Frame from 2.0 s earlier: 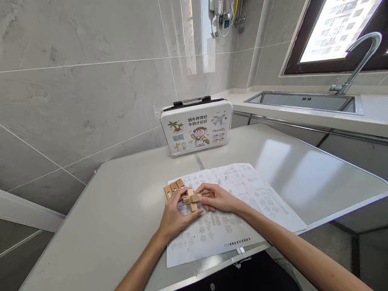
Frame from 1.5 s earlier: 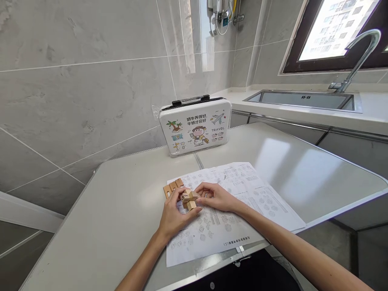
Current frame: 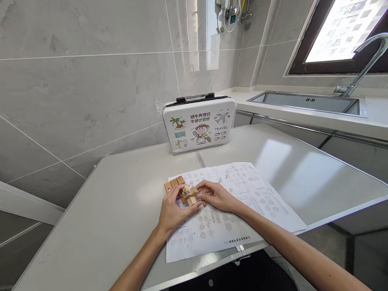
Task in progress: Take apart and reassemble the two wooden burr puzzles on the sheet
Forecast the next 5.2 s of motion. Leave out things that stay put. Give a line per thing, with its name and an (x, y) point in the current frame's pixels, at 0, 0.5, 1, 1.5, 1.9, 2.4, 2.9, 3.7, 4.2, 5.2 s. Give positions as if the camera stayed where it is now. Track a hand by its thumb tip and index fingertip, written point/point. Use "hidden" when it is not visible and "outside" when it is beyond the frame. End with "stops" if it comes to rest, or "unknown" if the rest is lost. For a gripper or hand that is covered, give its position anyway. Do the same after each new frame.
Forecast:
light wooden burr puzzle: (190, 195) (191, 195) (193, 194) (193, 189) (194, 189) (194, 189) (193, 189) (198, 199) (200, 202) (198, 204)
left hand: (200, 202)/(190, 189) (201, 205)/(191, 185) (199, 204)/(191, 189) (200, 206)/(195, 191) (201, 207)/(194, 186) (187, 190)/(188, 188) (185, 189)/(181, 192) (193, 208)/(189, 208) (203, 222)/(203, 200) (205, 218)/(202, 197)
right hand: (197, 197)/(195, 193) (198, 197)/(196, 193) (198, 196)/(196, 192) (199, 190)/(198, 186) (199, 188)/(198, 185) (199, 190)/(196, 188) (199, 190)/(202, 190) (207, 196)/(214, 195) (207, 200)/(212, 199) (207, 200)/(213, 199)

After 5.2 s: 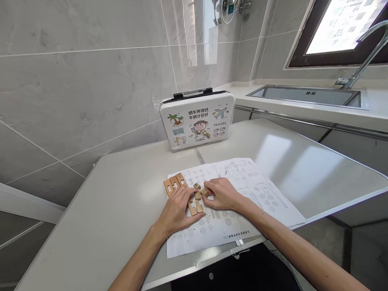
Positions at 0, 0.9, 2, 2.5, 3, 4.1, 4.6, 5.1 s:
light wooden burr puzzle: (196, 200) (192, 204) (180, 206) stops
left hand: (204, 214)/(200, 194) (200, 207)/(193, 197) (162, 180)/(154, 191) (161, 178)/(154, 190) (161, 178)/(154, 191) (169, 181)/(164, 192) (180, 187)/(178, 181) (180, 187)/(184, 183)
right hand: (205, 196)/(212, 195) (202, 202)/(207, 200) (203, 189)/(210, 196) (202, 190)/(211, 198) (200, 199)/(207, 202) (197, 200)/(207, 202) stops

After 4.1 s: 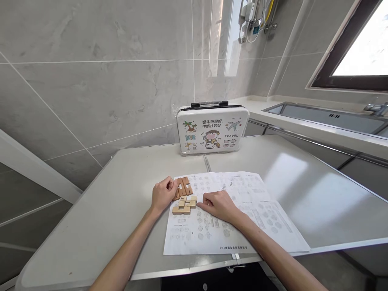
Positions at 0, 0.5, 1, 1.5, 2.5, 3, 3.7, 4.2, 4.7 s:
dark brown wooden burr puzzle: (183, 188) (183, 187) (184, 187) (178, 187) (176, 187) (175, 185) (222, 182) (227, 174) (224, 175)
left hand: (176, 181)/(170, 190) (186, 188)/(184, 182) (185, 189)/(190, 186) (186, 190)/(183, 182) (183, 189)/(181, 182) (183, 188)/(180, 181) (225, 194)/(227, 179) (222, 190)/(215, 189) (218, 184)/(216, 193)
right hand: (199, 204)/(209, 208) (199, 203)/(208, 207) (200, 201)/(208, 207) (200, 201)/(209, 208) (201, 202)/(209, 209) (200, 201)/(209, 208) (221, 171)/(210, 173) (224, 169)/(218, 166) (219, 173)/(213, 169)

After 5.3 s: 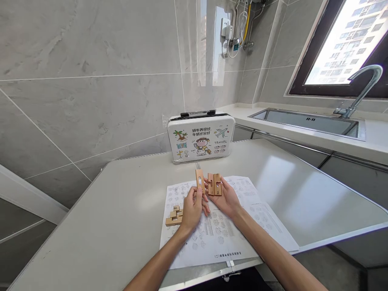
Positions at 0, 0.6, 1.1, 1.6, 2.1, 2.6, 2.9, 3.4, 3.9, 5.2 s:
dark brown wooden burr puzzle: (210, 184) (204, 184) (206, 187) (206, 189) (204, 187) (202, 186) (203, 185) (203, 185) stops
left hand: (202, 187)/(204, 195) (192, 183)/(194, 192) (196, 187)/(200, 185) (197, 190)/(203, 186) (196, 190)/(197, 187) (195, 188)/(196, 184) (194, 188)/(196, 185) (195, 188)/(197, 185) (195, 189)/(199, 186) (199, 191)/(200, 188)
right hand: (218, 176)/(210, 177) (205, 185)/(201, 193) (204, 188)/(203, 198) (204, 190)/(204, 198) (203, 190)/(208, 199) stops

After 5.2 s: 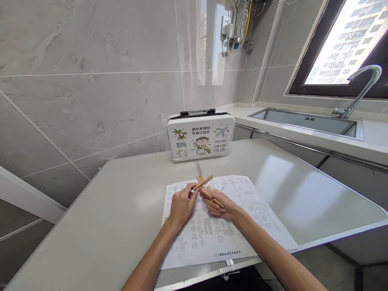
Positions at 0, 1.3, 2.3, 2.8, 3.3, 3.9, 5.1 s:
dark brown wooden burr puzzle: (204, 187) (187, 174) (200, 182) (200, 182) (201, 184) (202, 188) (200, 188)
left hand: (198, 190)/(200, 187) (183, 177)/(185, 178) (196, 184)/(196, 184) (194, 183)/(195, 182) (197, 184)/(198, 181) (212, 203)/(200, 177) (211, 201)/(201, 179)
right hand: (203, 188)/(209, 199) (210, 181)/(213, 190) (215, 179)/(212, 181) (214, 180)/(209, 179) (209, 184)/(207, 187) (211, 184)/(210, 189) (205, 189)/(208, 195)

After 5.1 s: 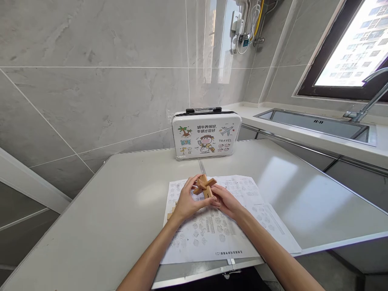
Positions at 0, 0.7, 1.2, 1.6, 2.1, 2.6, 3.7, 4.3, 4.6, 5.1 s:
light wooden burr puzzle: (170, 213) (170, 213) (170, 213) (170, 213) (170, 213) (182, 207) (198, 195) (195, 197) stops
dark brown wooden burr puzzle: (204, 186) (218, 173) (239, 175) (242, 175) stops
left hand: (214, 199)/(205, 176) (202, 182)/(197, 177) (201, 183)/(198, 179) (201, 183)/(198, 179) (201, 183)/(198, 180) (190, 204)/(190, 193) (200, 200)/(200, 191) (190, 193)/(193, 192) (188, 192)/(190, 189) (189, 187)/(189, 209)
right hand: (208, 187)/(211, 193) (218, 177)/(222, 183) (233, 174)/(235, 181) (237, 174)/(237, 181) (240, 173)/(236, 179) (217, 177)/(218, 183) (204, 192)/(203, 196) (204, 204)/(198, 198) (201, 203)/(199, 200) (204, 196)/(199, 194)

